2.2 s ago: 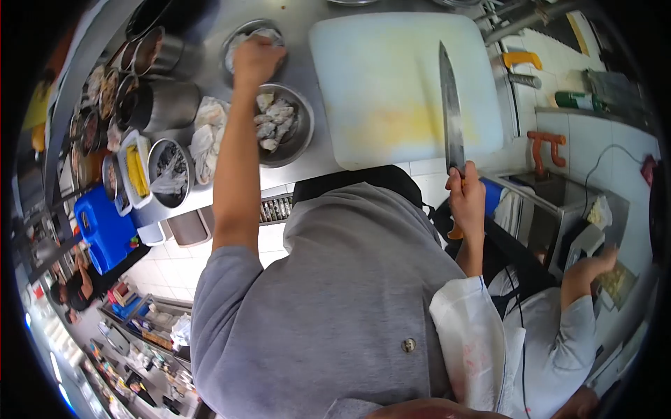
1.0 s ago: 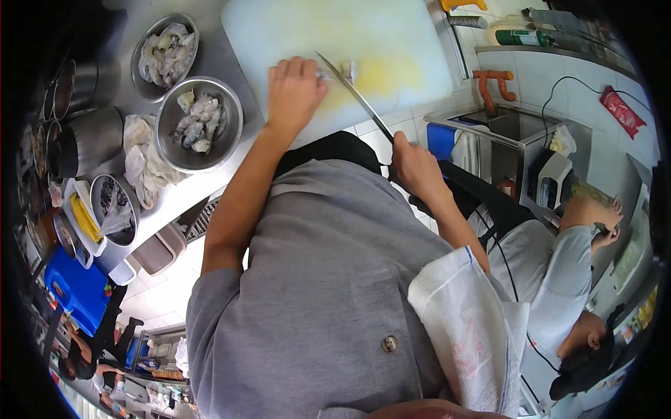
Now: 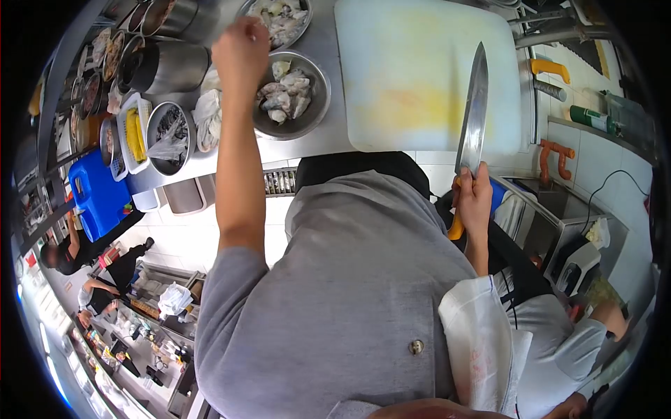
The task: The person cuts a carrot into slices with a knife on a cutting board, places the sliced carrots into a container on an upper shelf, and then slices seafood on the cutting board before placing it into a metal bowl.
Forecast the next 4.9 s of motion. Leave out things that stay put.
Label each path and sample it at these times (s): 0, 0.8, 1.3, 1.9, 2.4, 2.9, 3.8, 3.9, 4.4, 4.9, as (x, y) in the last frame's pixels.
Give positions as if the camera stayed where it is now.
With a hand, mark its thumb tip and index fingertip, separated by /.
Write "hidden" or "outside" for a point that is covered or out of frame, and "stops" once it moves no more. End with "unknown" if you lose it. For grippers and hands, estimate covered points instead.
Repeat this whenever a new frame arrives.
large knife with yellow handle: (472, 140) (466, 153) (451, 168) (472, 160) (478, 146) (473, 139) (454, 160) (452, 157) (456, 155) (486, 155)
raw seafood piece: hidden (427, 107) (425, 99) (430, 99) (318, 87) hidden hidden hidden hidden hidden
raw seafood piece: hidden hidden hidden hidden hidden hidden (433, 99) (432, 96) (412, 83) hidden
left hand: (270, 30)/(260, 27) (411, 103)/(426, 96) (416, 108)/(420, 101) (424, 91)/(428, 80) (329, 87)/(330, 71) (279, 28)/(275, 19) (421, 102)/(426, 93) (421, 101)/(426, 93) (409, 86)/(412, 72) (449, 84)/(452, 75)
right hand: (464, 169)/(465, 176) (464, 180)/(469, 187) (461, 203)/(467, 200) (464, 182)/(464, 186) (471, 169)/(470, 172) (467, 166)/(468, 172) (463, 204)/(470, 203) (459, 196)/(466, 195) (455, 182)/(464, 182) (477, 179)/(480, 186)

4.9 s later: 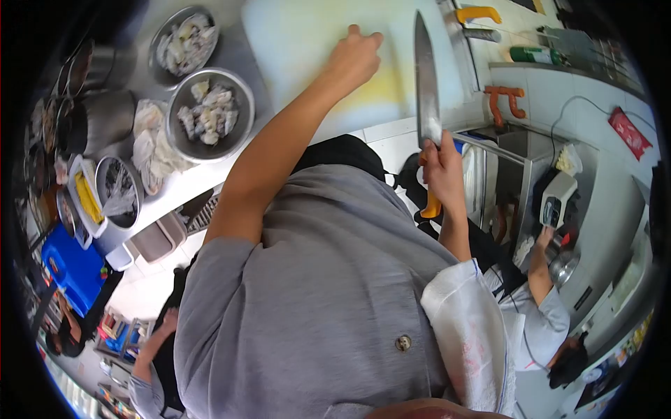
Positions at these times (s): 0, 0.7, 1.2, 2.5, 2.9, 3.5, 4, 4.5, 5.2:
large knife with yellow handle: (429, 115) (407, 97) hidden (383, 119) (409, 107) (421, 97) (400, 86) (400, 97) (415, 126)
raw seafood piece: hidden hidden (262, 22) (334, 69) (365, 63) hidden hidden hidden hidden
raw seafood piece: hidden hidden hidden hidden hidden hidden hidden (294, 14) (350, 70)
left hand: (373, 55)/(374, 46) (180, 41)/(161, 40) (266, 19)/outside (312, 75)/(310, 66) (353, 67)/(357, 52) (365, 82)/(378, 74) (173, 64)/(166, 60) (289, 30)/(289, 11) (346, 86)/(346, 79)
right hand: (426, 142)/(431, 148) (411, 129)/(419, 137) unknown

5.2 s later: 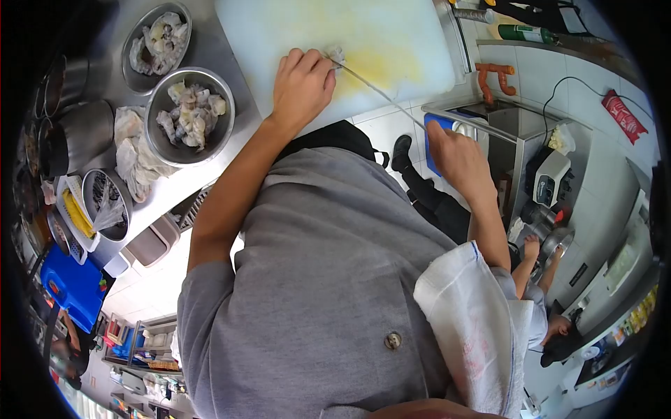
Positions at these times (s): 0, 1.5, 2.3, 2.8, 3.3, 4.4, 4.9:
large knife with yellow handle: (405, 112) (411, 84) (400, 104) (396, 107) (372, 110) (399, 81) (395, 82)
raw seafood piece: hidden hidden hidden (324, 56) (319, 55) (195, 111) hidden
left hand: (330, 73)/(330, 66) (184, 91)/(177, 75) (156, 31)/(141, 24) (321, 68)/(323, 50) (315, 67)/(314, 58) (203, 98)/(199, 89) (165, 31)/(145, 39)
right hand: (434, 141)/(437, 135) (420, 110)/(426, 115) (404, 128)/(413, 135) (402, 133)/(411, 134) (393, 142)/(399, 140) (405, 109)/(412, 118) (400, 110)/(408, 119)

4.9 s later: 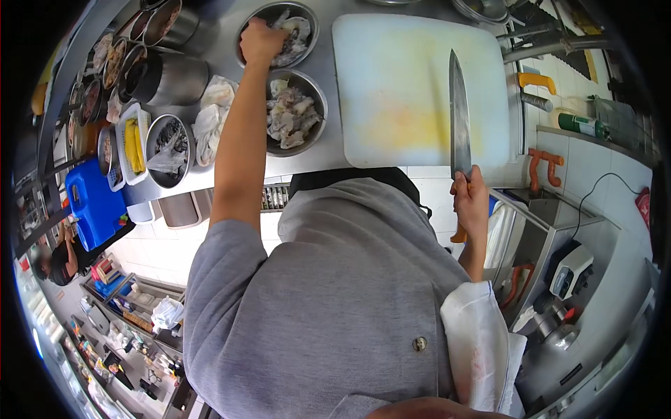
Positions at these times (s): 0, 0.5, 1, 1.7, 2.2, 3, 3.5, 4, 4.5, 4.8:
large knife with yellow handle: (460, 147) (462, 152) (443, 172) (454, 162) (468, 153) (466, 162) (448, 175) (435, 157) (453, 176) (476, 175)
raw seafood piece: hidden (392, 61) (416, 108) (414, 98) (351, 103) hidden hidden hidden hidden hidden
raw seafood piece: hidden hidden hidden hidden hidden (377, 52) (427, 110) (423, 107) (415, 106) (424, 101)
left hand: (284, 29)/(263, 28) (380, 56)/(384, 53) (403, 113)/(407, 106) (408, 98)/(407, 85) (357, 110)/(358, 95) (376, 64)/(379, 48) (412, 120)/(415, 113) (408, 119)/(410, 112) (401, 104)/(399, 93) (427, 119)/(433, 105)
right hand: (458, 172)/(462, 181) (459, 179)/(463, 187) (451, 202)/(458, 202) (453, 188)/(459, 190) (465, 181)/(468, 190) (461, 189)/(464, 197) (457, 209)/(464, 209) (444, 182)/(449, 182) (458, 204)/(465, 208) (474, 201)/(479, 207)

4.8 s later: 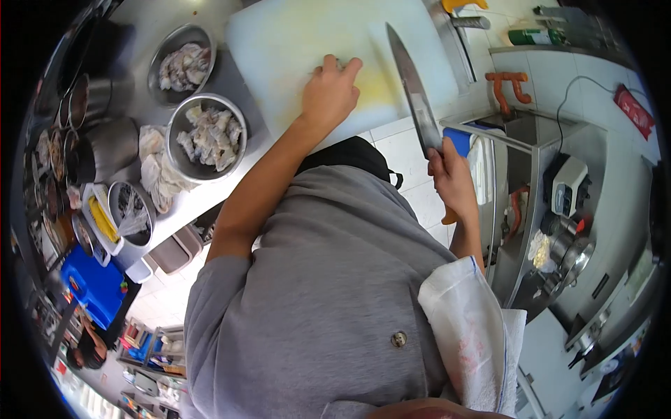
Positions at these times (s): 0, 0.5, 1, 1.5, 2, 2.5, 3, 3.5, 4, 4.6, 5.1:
large knife with yellow handle: (424, 123) (407, 106) (399, 113) (401, 125) (365, 112) (405, 116) (405, 109) (396, 101) (392, 105) (402, 117) (391, 146)
raw seafood piece: hidden hidden hidden (335, 72) (336, 71) (337, 68) (223, 125) hidden hidden hidden hidden
raw seafood piece: hidden hidden hidden hidden hidden hidden hidden hidden (178, 61) (334, 88) (340, 84)
left hand: (350, 83)/(351, 66) (192, 117)/(185, 104) (179, 65)/(167, 63) (332, 82)/(323, 64) (327, 83)/(322, 70) (326, 65)/(326, 51) (225, 119)/(227, 106) (174, 69)/(171, 66) (173, 73)/(169, 65) (320, 89)/(323, 81) (330, 95)/(329, 88)
right hand: (430, 151)/(439, 155) (416, 135)/(425, 142) (409, 140)/(417, 148) (408, 151)/(416, 151) (382, 133)/(387, 132) (407, 142)/(415, 142) (411, 134)/(419, 141) (403, 129)/(413, 136) (403, 132)/(411, 138) (413, 143)/(422, 144) (419, 180)/(422, 177)

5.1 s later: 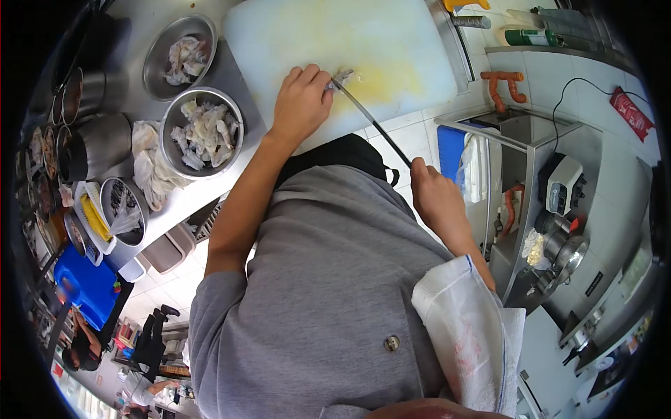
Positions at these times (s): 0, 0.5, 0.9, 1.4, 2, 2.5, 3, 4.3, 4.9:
large knife with yellow handle: (390, 142) (377, 126) (411, 123) (409, 111) (403, 114) (395, 125) (385, 124) (385, 92) (390, 99)
raw seafood piece: hidden hidden hidden hidden (185, 38) (320, 79) (324, 70) hidden hidden
left hand: (328, 90)/(328, 83) (323, 92)/(322, 83) (341, 74)/(337, 57) (202, 125)/(191, 110) (185, 38)/(181, 32) (306, 85)/(315, 77) (320, 83)/(320, 77) (177, 123)/(168, 112) (185, 36)/(172, 33)
right hand: (418, 177)/(421, 174) (398, 151)/(402, 148) (417, 150)/(426, 152) (418, 139)/(425, 146) (411, 145)/(420, 150) (405, 149)/(415, 149) (409, 151)/(412, 146) (398, 121)/(408, 127) (401, 129)/(409, 134)

